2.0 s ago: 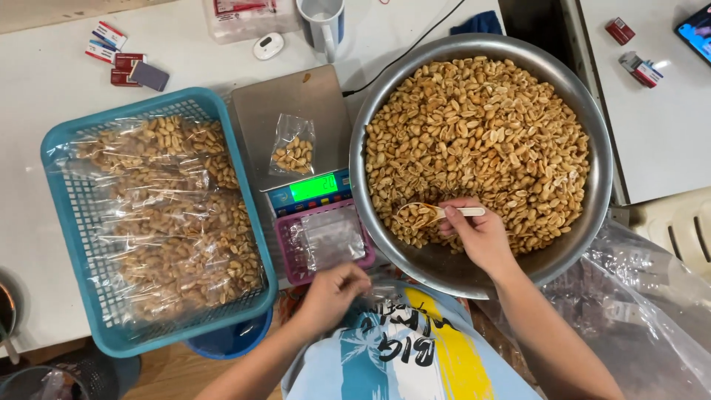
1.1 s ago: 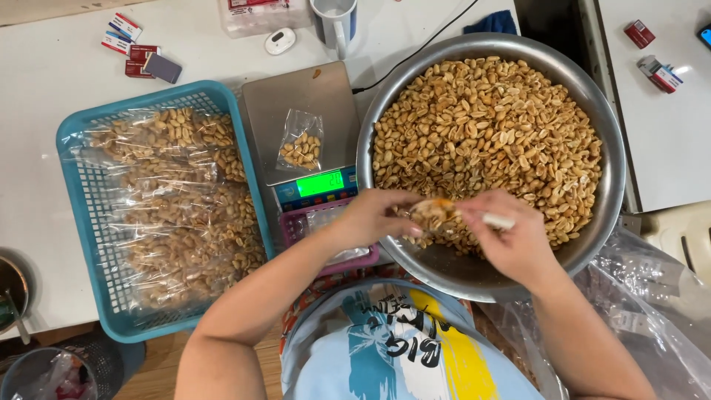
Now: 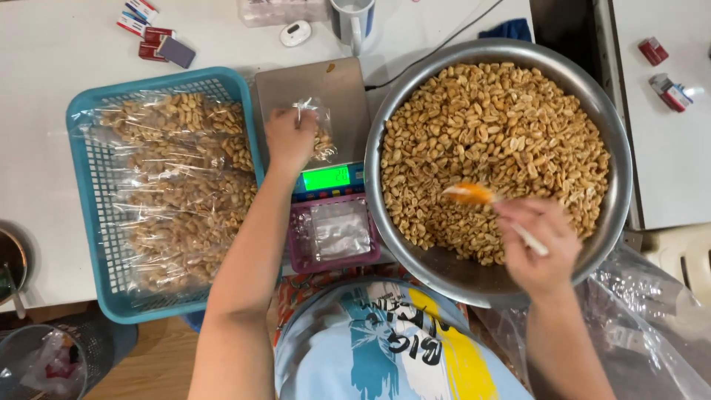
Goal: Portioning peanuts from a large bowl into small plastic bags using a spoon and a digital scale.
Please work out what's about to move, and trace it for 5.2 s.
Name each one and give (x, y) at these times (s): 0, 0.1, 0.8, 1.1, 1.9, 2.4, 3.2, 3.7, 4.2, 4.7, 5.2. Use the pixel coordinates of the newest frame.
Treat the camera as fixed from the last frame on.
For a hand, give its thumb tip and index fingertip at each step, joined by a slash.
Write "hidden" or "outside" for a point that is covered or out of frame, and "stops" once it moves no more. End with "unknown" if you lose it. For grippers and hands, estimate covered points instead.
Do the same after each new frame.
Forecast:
white plastic spoon with orange-stained bowl: (493, 203) (469, 215) (448, 231) (457, 241) (478, 240) (435, 215) (511, 204) (513, 204) (483, 206) (457, 219) (450, 228)
small clear plastic bag for peanuts: (319, 136) (319, 136) (402, 167) (429, 202) (357, 144) (318, 133) (318, 133) (318, 133) (244, 87) (202, 108) hidden
small clear plastic bag for peanuts: (304, 113) (287, 105) (317, 133) (317, 133) (317, 133) (273, 79) (432, 214) (369, 160) (319, 138) stops
left hand: (318, 115)/(312, 120) (305, 109)/(294, 98) (416, 179)/(404, 143) (436, 208)/(450, 197) (370, 152)/(377, 161) (265, 81)/(250, 59) (426, 236)/(429, 179) (369, 155)/(375, 155) (235, 91)/(232, 89) (215, 111)/(182, 97) (348, 238)/(345, 215)
right hand: (504, 218)/(499, 215) (480, 223)/(473, 216) (451, 225)/(446, 211) (461, 230)/(447, 210) (483, 238)/(477, 205) (441, 212)/(436, 212) (525, 214)/(518, 206) (520, 214)/(519, 214) (493, 218)/(490, 214) (466, 229)/(466, 218) (447, 224)/(452, 225)

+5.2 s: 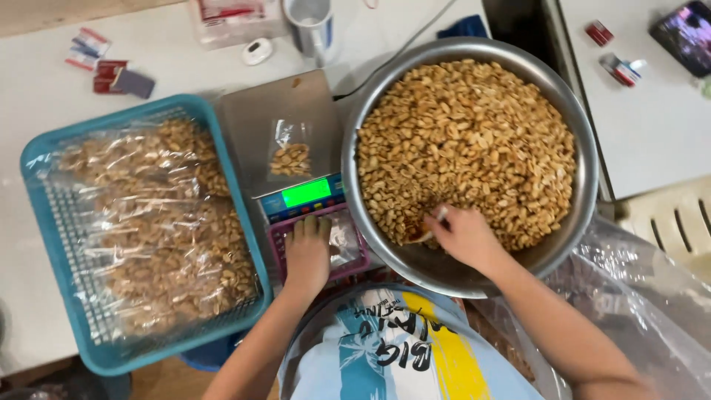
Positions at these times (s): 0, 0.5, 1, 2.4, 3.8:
white plastic spoon with orange-stained bowl: (431, 226) (426, 202) (434, 208) (447, 206) (411, 201)
small clear plastic bag for peanuts: (289, 151) (289, 151) (289, 151) (289, 151) (308, 162)
small clear plastic bag for peanuts: hidden (324, 237) (333, 241) (280, 134) hidden
left hand: (332, 248)/(326, 226) (320, 234)/(323, 236) (344, 245)/(335, 244) (295, 137)/(283, 136) (330, 191)/(305, 147)
right hand: (427, 223)/(433, 223) (424, 199)/(419, 198) (443, 205)/(436, 200) (456, 209)/(449, 202) (414, 213)/(407, 207)

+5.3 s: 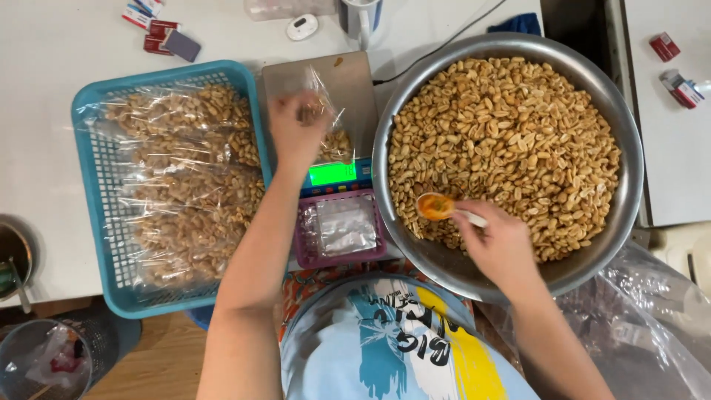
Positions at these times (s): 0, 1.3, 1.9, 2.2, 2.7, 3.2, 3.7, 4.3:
white plastic spoon with orange-stained bowl: (451, 210) (519, 199) (458, 215) (456, 226) (470, 232) (483, 224) (467, 209) (459, 217)
small clear plastic bag for peanuts: (336, 140) (336, 140) (313, 81) (389, 149) (436, 215) (325, 108) (328, 131) (328, 131)
small clear plastic bag for peanuts: (313, 102) (420, 210) (328, 123) (328, 123) (328, 123) (328, 123) (191, 96) hidden
left hand: (323, 110)/(315, 97) (416, 206)/(430, 193) (297, 83)/(271, 56) (393, 153)/(375, 123) (447, 200)/(453, 200) (335, 106)/(342, 108) (220, 99)/(219, 90) (339, 192)/(334, 189)
right hand: (454, 215)/(453, 207) (524, 217)/(526, 212) (465, 223)/(460, 217) (460, 224)/(453, 213) (475, 224)/(461, 197) (487, 222)/(481, 190) (473, 214)/(465, 204) (458, 222)/(463, 224)

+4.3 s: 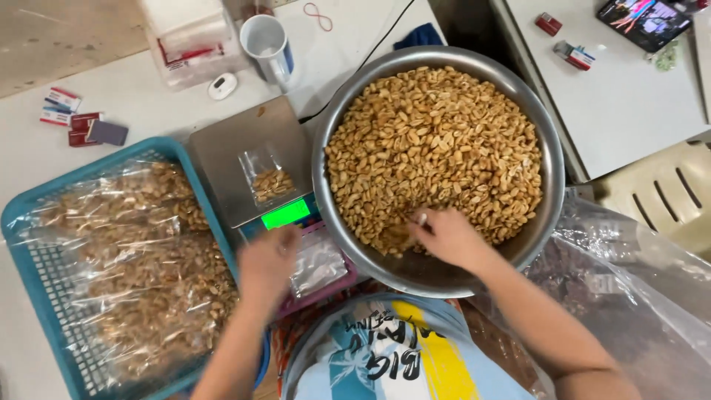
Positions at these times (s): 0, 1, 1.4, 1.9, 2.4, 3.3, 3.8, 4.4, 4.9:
white plastic spoon with orange-stained bowl: (411, 227) (402, 218) (401, 218) (401, 216) (407, 214) (426, 210) (485, 188) (386, 235) (395, 233)
small clear plastic bag for peanuts: (268, 177) (268, 177) (268, 177) (268, 177) (268, 177) (268, 177) (268, 177) (221, 156) (272, 191)
small clear plastic bag for peanuts: hidden (312, 262) (310, 263) (317, 259) (323, 255) (389, 228) (358, 211) (256, 192) (256, 192)
left hand: (293, 235)/(289, 232) (286, 256)/(294, 261) (284, 257)/(291, 262) (306, 259)/(310, 256) (315, 261)/(314, 264) (387, 243)/(383, 218) (365, 211)/(367, 205) (210, 159)/(189, 145) (292, 207)/(261, 177)
right hand: (411, 232)/(418, 233) (396, 219)/(392, 218) (394, 219)/(388, 217) (397, 215)/(390, 215) (416, 213)/(406, 211) (438, 212)/(428, 209) (497, 202)/(490, 199) (391, 238)/(388, 234) (403, 231)/(397, 230)

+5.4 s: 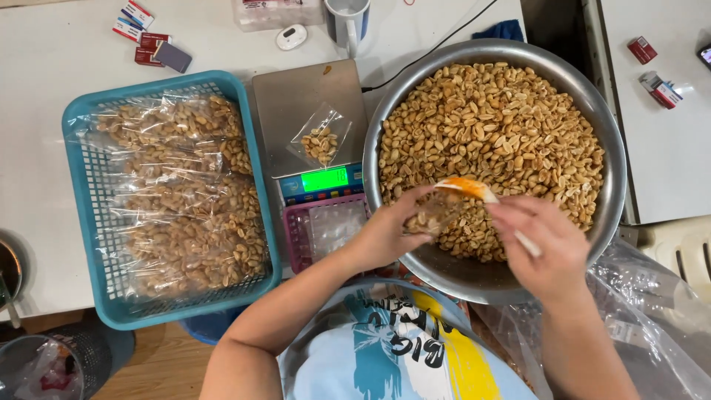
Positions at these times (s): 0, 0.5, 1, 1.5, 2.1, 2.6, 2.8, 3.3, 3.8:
white plastic spoon with orange-stained bowl: (489, 201) (468, 207) (429, 225) (424, 225) (437, 226) (458, 216) (494, 201) (495, 202) (465, 204)
small clear plastic bag for peanuts: (431, 213) (332, 122) (324, 134) (324, 134) (324, 134) (324, 134) (324, 134) (324, 134) (103, 142)
small clear plastic bag for peanuts: (320, 139) (320, 139) (302, 92) (330, 135) (311, 152) (359, 188) (412, 218) (321, 118) (323, 139)
left hand: (430, 243)/(435, 188) (335, 120)/(335, 127) (284, 96)/(275, 79) (346, 161)/(323, 115) (329, 170)/(311, 139) (375, 210)/(364, 162) (411, 240)/(423, 193) (331, 124)/(337, 130) (109, 148)/(109, 132)
right hand: (503, 216)/(496, 210) (479, 219)/(474, 210) (435, 227)/(432, 221) (426, 232)/(427, 228) (444, 225)/(439, 224) (469, 213)/(463, 210) (502, 212)/(497, 201) (503, 217)/(504, 213) (471, 214)/(472, 207)

